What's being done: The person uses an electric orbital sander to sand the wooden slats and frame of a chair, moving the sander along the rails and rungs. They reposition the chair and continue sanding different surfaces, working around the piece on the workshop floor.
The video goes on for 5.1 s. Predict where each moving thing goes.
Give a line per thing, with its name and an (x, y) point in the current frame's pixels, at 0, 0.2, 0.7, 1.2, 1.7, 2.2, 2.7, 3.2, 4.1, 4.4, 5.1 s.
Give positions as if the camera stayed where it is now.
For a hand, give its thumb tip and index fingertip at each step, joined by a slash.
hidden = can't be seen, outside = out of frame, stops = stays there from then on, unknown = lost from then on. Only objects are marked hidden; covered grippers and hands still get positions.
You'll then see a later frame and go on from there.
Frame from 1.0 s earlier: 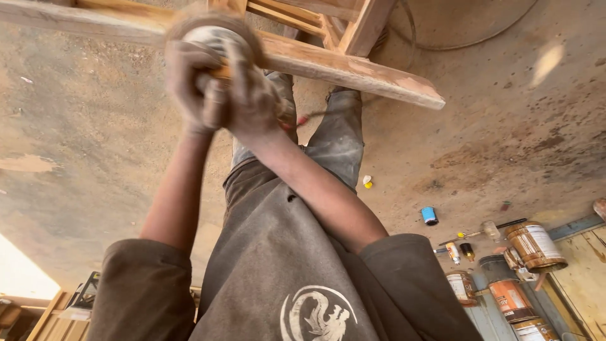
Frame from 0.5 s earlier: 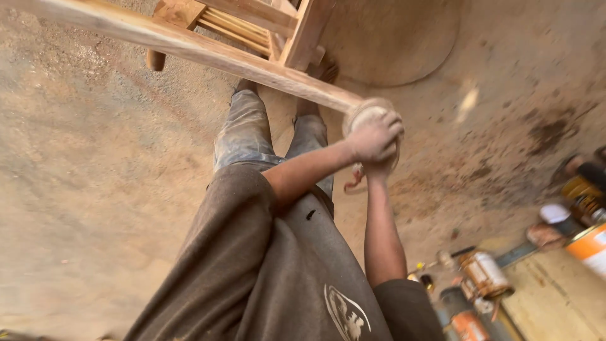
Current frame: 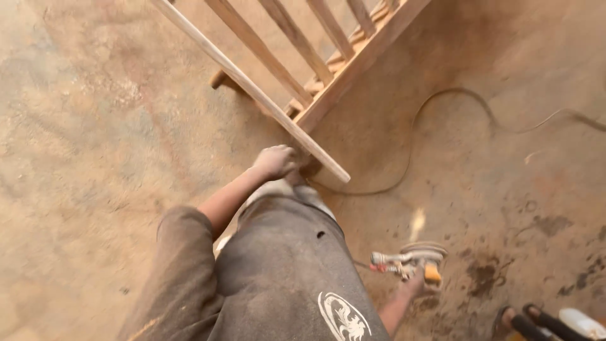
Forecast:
orbital sander with orange top: (421, 260) (443, 274) (461, 206) (444, 112) (371, 100) (284, 64) (220, 53) (235, 64) (246, 84) (258, 92) (244, 83)
sander hose with red connector: (367, 266) (381, 278) (411, 254) (444, 201) (418, 172) (353, 115) (283, 92) (290, 99) (301, 112) (305, 120) (310, 101)
left hand: (293, 161)/(293, 156) (266, 149)/(263, 145) (255, 225)/(250, 226) (316, 209)/(307, 203) (286, 212)/(280, 212) (211, 106)/(205, 111) (201, 86)/(208, 83) (214, 98)/(216, 93) (208, 97)/(215, 97) (206, 98)/(212, 100) (209, 107)/(213, 106)
right hand: (424, 256)/(442, 272) (446, 274)/(455, 277) (479, 204)/(477, 193) (466, 117)/(466, 95) (386, 85)/(378, 86) (290, 56)/(285, 40) (231, 48)/(233, 30) (244, 58)/(248, 42) (255, 79)/(260, 66) (262, 86)/(268, 73) (257, 81)/(258, 67)

